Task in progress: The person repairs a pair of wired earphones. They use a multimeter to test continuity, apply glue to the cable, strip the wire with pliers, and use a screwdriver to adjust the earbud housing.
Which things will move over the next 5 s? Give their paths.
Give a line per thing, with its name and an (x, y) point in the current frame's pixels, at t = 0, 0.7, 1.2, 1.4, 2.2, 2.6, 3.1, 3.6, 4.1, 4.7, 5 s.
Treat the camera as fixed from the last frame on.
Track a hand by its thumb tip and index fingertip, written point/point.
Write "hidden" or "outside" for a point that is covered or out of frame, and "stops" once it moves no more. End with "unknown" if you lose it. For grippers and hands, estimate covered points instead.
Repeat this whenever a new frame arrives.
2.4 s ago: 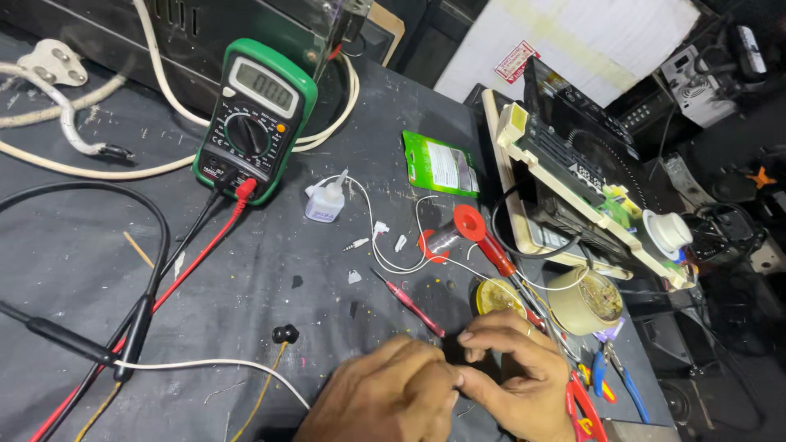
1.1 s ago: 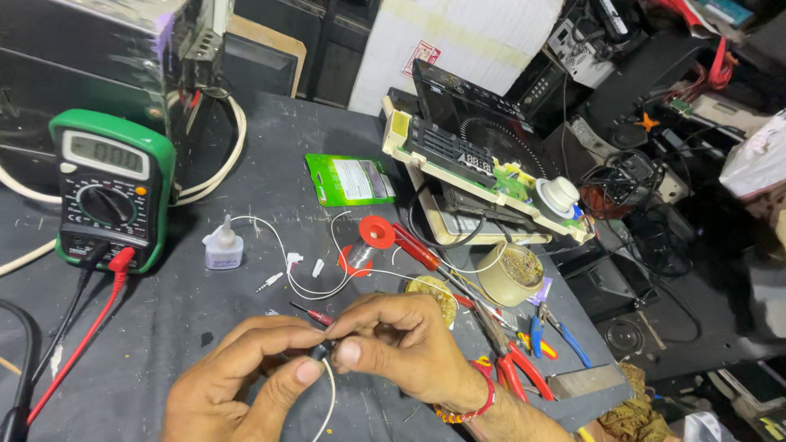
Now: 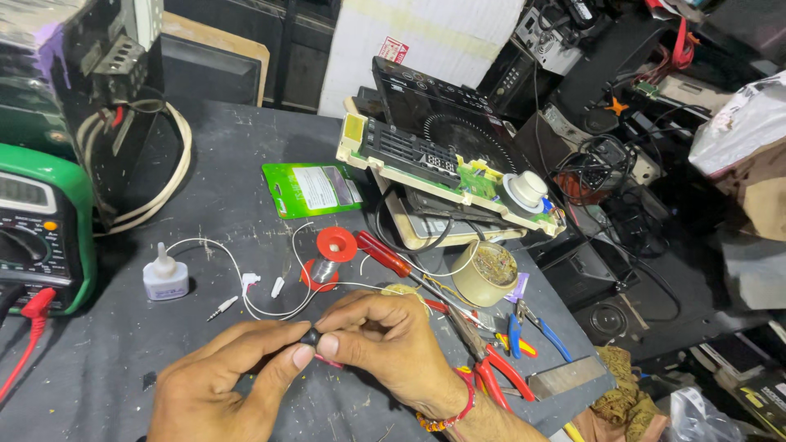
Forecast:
black earbud with white cable: (311, 338) (305, 355) (304, 362) (306, 357) (300, 364) (300, 357) stops
left hand: (303, 354)/(301, 328) (302, 364)/(300, 346) (299, 372)/(300, 352) (297, 370)/(302, 350) (293, 369)/(295, 356) (285, 365)/(297, 348) (288, 367)/(299, 356) (287, 371)/(299, 357) (286, 369)/(296, 354) (288, 364)/(302, 346) (287, 367)/(299, 344)
right hand: (328, 345)/(323, 330) (319, 360)/(315, 348) (316, 369)/(315, 357) (313, 366)/(314, 352) (309, 372)/(307, 357) (310, 366)/(307, 352) (309, 368)/(308, 355) (309, 369)/(308, 358) (311, 369)/(310, 355) (314, 355)/(310, 343) (319, 356)/(312, 333)

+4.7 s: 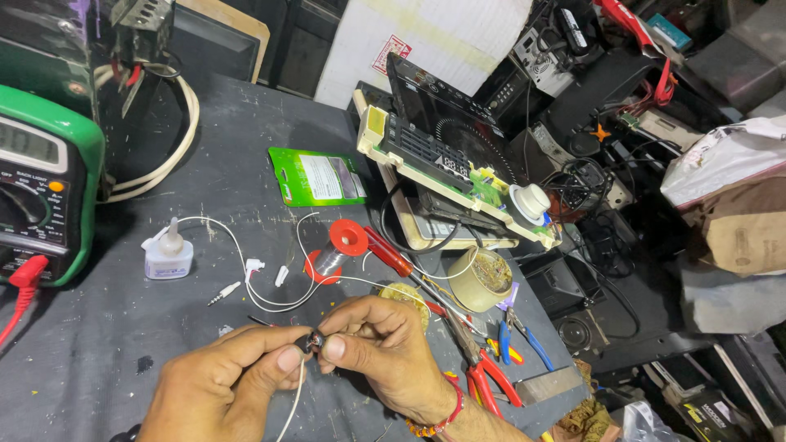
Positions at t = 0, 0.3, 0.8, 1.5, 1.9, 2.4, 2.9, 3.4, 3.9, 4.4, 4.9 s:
black earbud with white cable: (309, 343) (311, 344) (311, 345) (310, 349) (311, 353) (311, 353) (316, 362) (322, 370) (315, 356) (316, 349) (282, 327)
left hand: (294, 352)/(308, 335) (294, 355)/(305, 333) (294, 352)/(305, 333) (293, 357)/(305, 341) (293, 361)/(298, 343) (296, 365)/(294, 339) (294, 376)/(304, 339) (309, 372)/(319, 351) (306, 366)/(293, 314) (310, 375)/(298, 306) (282, 347)/(282, 304)
right hand: (331, 344)/(325, 332) (335, 346)/(328, 322) (318, 359)/(317, 334) (310, 362)/(316, 337) (309, 363)/(316, 338) (325, 359)/(316, 340) (327, 364)/(326, 350) (330, 369)/(336, 360) (332, 360)/(325, 348) (335, 349)/(327, 336) (394, 295)/(379, 286)

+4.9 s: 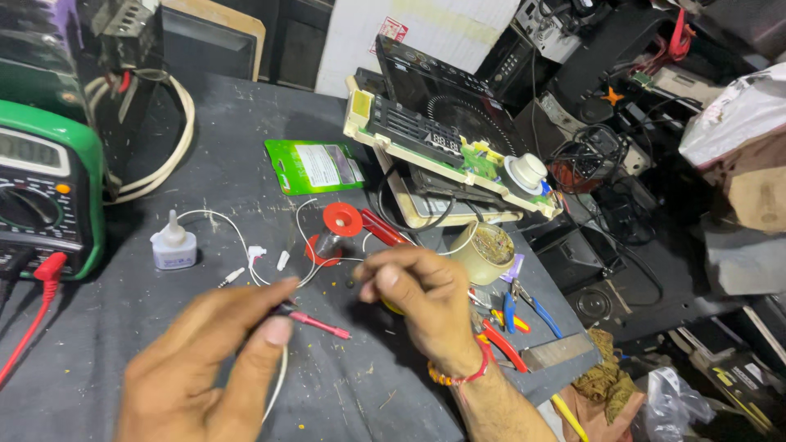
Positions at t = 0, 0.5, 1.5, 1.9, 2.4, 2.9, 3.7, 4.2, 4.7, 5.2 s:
black earbud with white cable: (280, 312) (291, 320) (314, 348) (319, 355) (315, 342) (309, 341) (305, 323) (310, 332) (316, 334) (286, 362)
small round earbud cap: hidden hidden (329, 334) (330, 342) (326, 330) (319, 331) (308, 319) (315, 325) hidden hidden
left hand: (281, 330)/(278, 290) (288, 332)/(290, 296) (316, 364)/(306, 332) (306, 370)/(302, 341) (298, 361)/(299, 325) (308, 356)/(300, 316) (286, 338)/(297, 325) (293, 335)/(302, 340) (248, 357)/(236, 296) (244, 362)/(245, 335)
right hand: (389, 276)/(376, 269) (363, 293)/(359, 277) (333, 337)/(326, 323) (331, 344)/(328, 333) (334, 343)/(324, 311) (332, 341)/(327, 323) (339, 330)/(330, 303) (323, 339)/(318, 305) (324, 342)/(320, 326) (302, 361)/(294, 343)

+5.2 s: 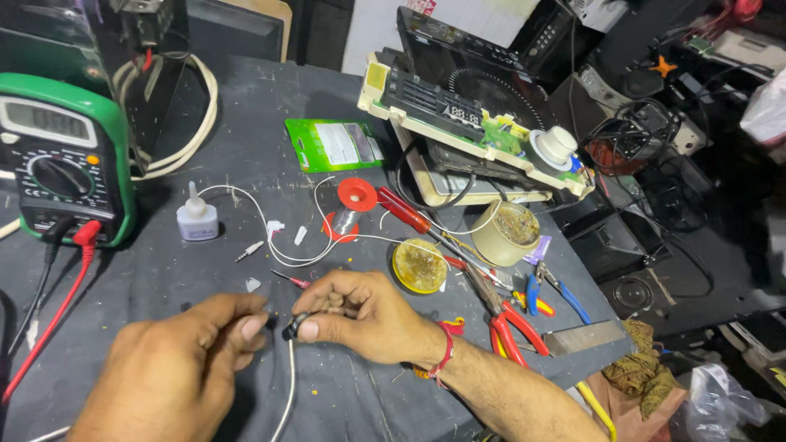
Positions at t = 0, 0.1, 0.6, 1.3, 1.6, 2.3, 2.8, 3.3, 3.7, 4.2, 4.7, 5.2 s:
black earbud with white cable: (293, 328) (298, 325) (303, 323) (301, 323) (302, 323) (307, 326) (307, 326) (305, 326) (306, 326) (309, 328) (310, 330) (308, 338)
left hand: (255, 326)/(258, 302) (260, 342)/(258, 302) (290, 343)/(287, 316) (280, 344)/(280, 317) (276, 348)/(278, 318) (293, 349)/(288, 329) (303, 345)/(300, 323) (300, 344)/(296, 324) (299, 343)/(292, 326) (300, 345)/(295, 327) (299, 348)/(297, 329) (289, 360)/(289, 344)
right hand: (309, 327)/(302, 310) (312, 325)/(304, 308) (316, 325)/(309, 309) (321, 322)/(314, 309) (322, 320)/(316, 304) (318, 317)/(312, 305) (321, 319)/(316, 308) (319, 323)/(314, 313) (321, 322)/(316, 314) (319, 326)/(315, 314) (319, 330)/(317, 316) (321, 339)/(347, 290)

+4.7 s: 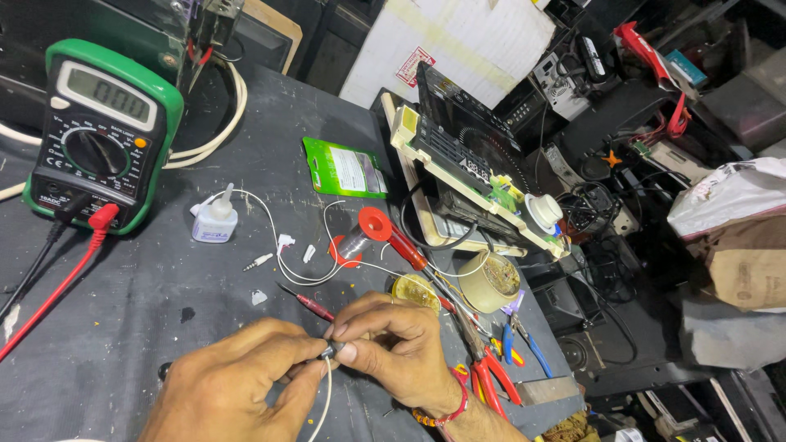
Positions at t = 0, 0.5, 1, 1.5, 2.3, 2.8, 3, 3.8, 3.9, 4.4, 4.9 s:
black earbud with white cable: (330, 350) (330, 359) (325, 370) (318, 344) (319, 363) (323, 378) (323, 382) (324, 350) (322, 349) (320, 359) (333, 344)
left hand: (316, 368)/(317, 348) (307, 379)/(311, 362) (321, 393)/(335, 339) (313, 366)/(316, 328) (298, 381)/(313, 348) (315, 389)/(325, 368) (318, 391)/(326, 375) (304, 365)/(312, 317) (301, 364)/(306, 318) (300, 363)/(297, 294) (311, 361)/(307, 335)
right hand: (341, 352)/(340, 338) (343, 361)/(373, 315) (345, 362)/(370, 310) (344, 361)/(344, 345) (330, 376)/(341, 356) (330, 388)/(343, 368) (327, 394)/(342, 376) (328, 365)/(346, 344) (330, 364)/(345, 343) (330, 378)/(343, 347) (344, 356)/(355, 332)

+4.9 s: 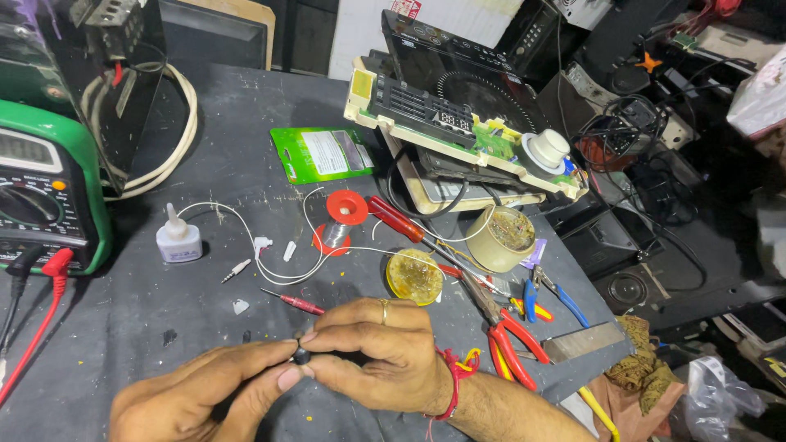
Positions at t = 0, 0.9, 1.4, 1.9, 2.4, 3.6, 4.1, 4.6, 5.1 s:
black earbud with white cable: (301, 355) (309, 376) (302, 373) (288, 365) outside hidden outside outside outside
pink precision screwdriver: (300, 303) (300, 303) (300, 303) (300, 303) (296, 308) (238, 343) (270, 321) (219, 424) (217, 439)
left hand: (287, 373)/(280, 347) (305, 380)/(290, 367) (295, 393)/(288, 359) (295, 373)/(282, 343) outside/(172, 413) outside outside outside outside
right hand: (308, 368)/(311, 342) (316, 384)/(319, 363) (316, 384)/(315, 359) (309, 365)/(302, 349) (307, 320)/(316, 301) (225, 350)/(220, 341) (260, 338)/(255, 320) (195, 424)/(192, 405) outside

